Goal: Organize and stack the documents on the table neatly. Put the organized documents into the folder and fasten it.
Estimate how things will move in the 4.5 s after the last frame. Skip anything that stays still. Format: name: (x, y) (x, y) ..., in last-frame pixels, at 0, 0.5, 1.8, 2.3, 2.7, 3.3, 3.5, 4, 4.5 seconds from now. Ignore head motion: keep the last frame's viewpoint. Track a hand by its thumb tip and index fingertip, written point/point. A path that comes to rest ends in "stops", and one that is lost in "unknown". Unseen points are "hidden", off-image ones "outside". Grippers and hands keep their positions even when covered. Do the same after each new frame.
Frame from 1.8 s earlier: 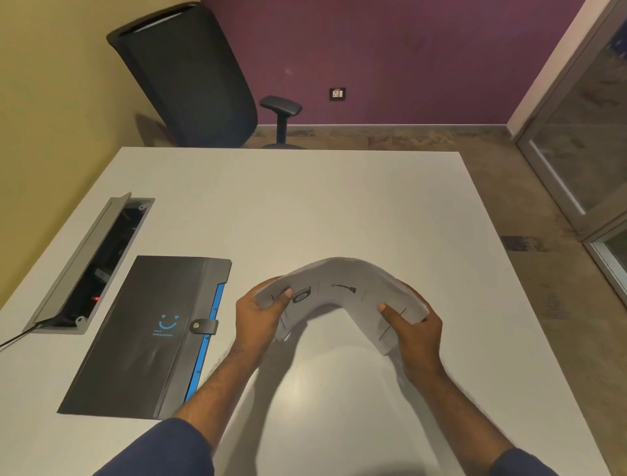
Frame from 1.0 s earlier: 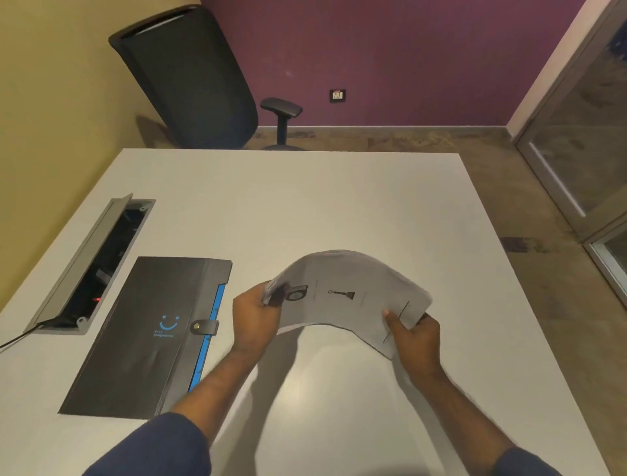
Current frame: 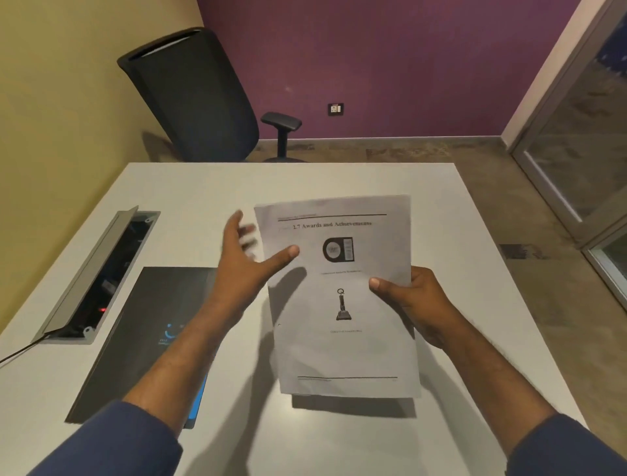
stack of white printed documents: (341, 299) (339, 289) (328, 325) (324, 322) (327, 327) (347, 324) (337, 315) (337, 336) (327, 335)
black and blue expanding folder: (152, 334) (152, 334) (152, 334) (148, 333) (177, 327) (197, 321) (206, 324) (218, 325) (216, 322)
left hand: (298, 247)/(246, 211) (304, 273)/(305, 267) (278, 319)/(264, 310) (214, 344)/(199, 350) (244, 350)/(229, 350) (268, 352)/(275, 336) (276, 361)/(281, 349) (279, 361)/(254, 331) (261, 340)/(263, 340)
right hand: (370, 281)/(367, 270) (367, 284)/(366, 272) (357, 327)/(354, 317) (351, 323)/(348, 314) (354, 327)/(351, 319) (374, 326)/(372, 318) (365, 319)/(362, 310) (369, 336)/(370, 346) (359, 339)/(354, 339)

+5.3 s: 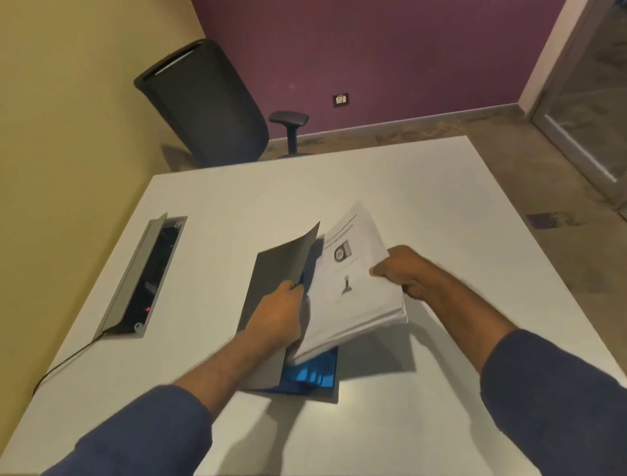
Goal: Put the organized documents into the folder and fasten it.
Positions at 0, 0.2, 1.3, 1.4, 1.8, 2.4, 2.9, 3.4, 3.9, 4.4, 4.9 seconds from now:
stack of white printed documents: (347, 287) (342, 282) (300, 282) (299, 279) (292, 280) hidden hidden hidden hidden hidden hidden
black and blue expanding folder: (277, 309) (274, 319) (306, 298) (303, 295) (270, 294) (268, 297) (281, 306) (283, 303) stops
left hand: (298, 317)/(300, 290) (293, 321)/(296, 286) (289, 292)/(279, 255) (287, 289)/(279, 254) (287, 287)/(279, 249) (319, 323)/(312, 285) (322, 355)/(318, 310) (324, 353)/(318, 305) (325, 354)/(327, 306) (323, 353)/(325, 307) (324, 349)/(331, 307)
right hand: (371, 276)/(374, 270) (367, 273)/(367, 267) (317, 261)/(320, 237) (318, 283)/(320, 254) (315, 255)/(314, 258) (320, 270)/(316, 274) (323, 305)/(324, 302) (332, 303)/(337, 304) (335, 306)/(347, 297) (333, 306)/(347, 299) (340, 305)/(348, 299)

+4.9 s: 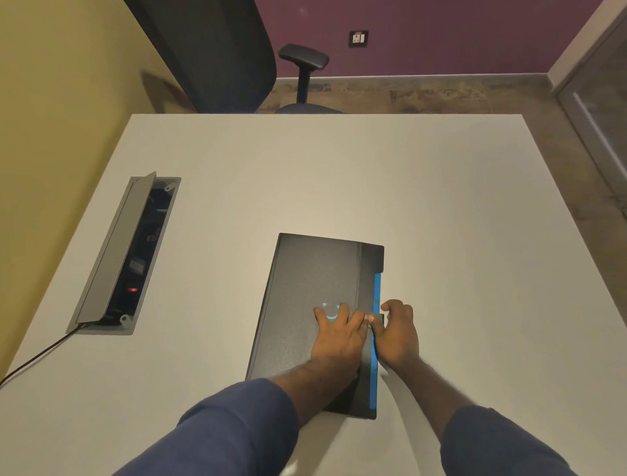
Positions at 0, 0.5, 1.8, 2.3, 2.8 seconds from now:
black and blue expanding folder: (321, 318) (323, 321) (305, 330) (215, 312) (195, 314)
left hand: (354, 366)/(362, 316) (305, 330)/(272, 296) (254, 339)/(243, 327) (155, 320)/(151, 306) (140, 329)/(131, 317)
right hand: (373, 315)/(381, 307) (362, 313)/(382, 309) (350, 328)/(350, 336) (255, 311)/(261, 306) (232, 319)/(245, 309)

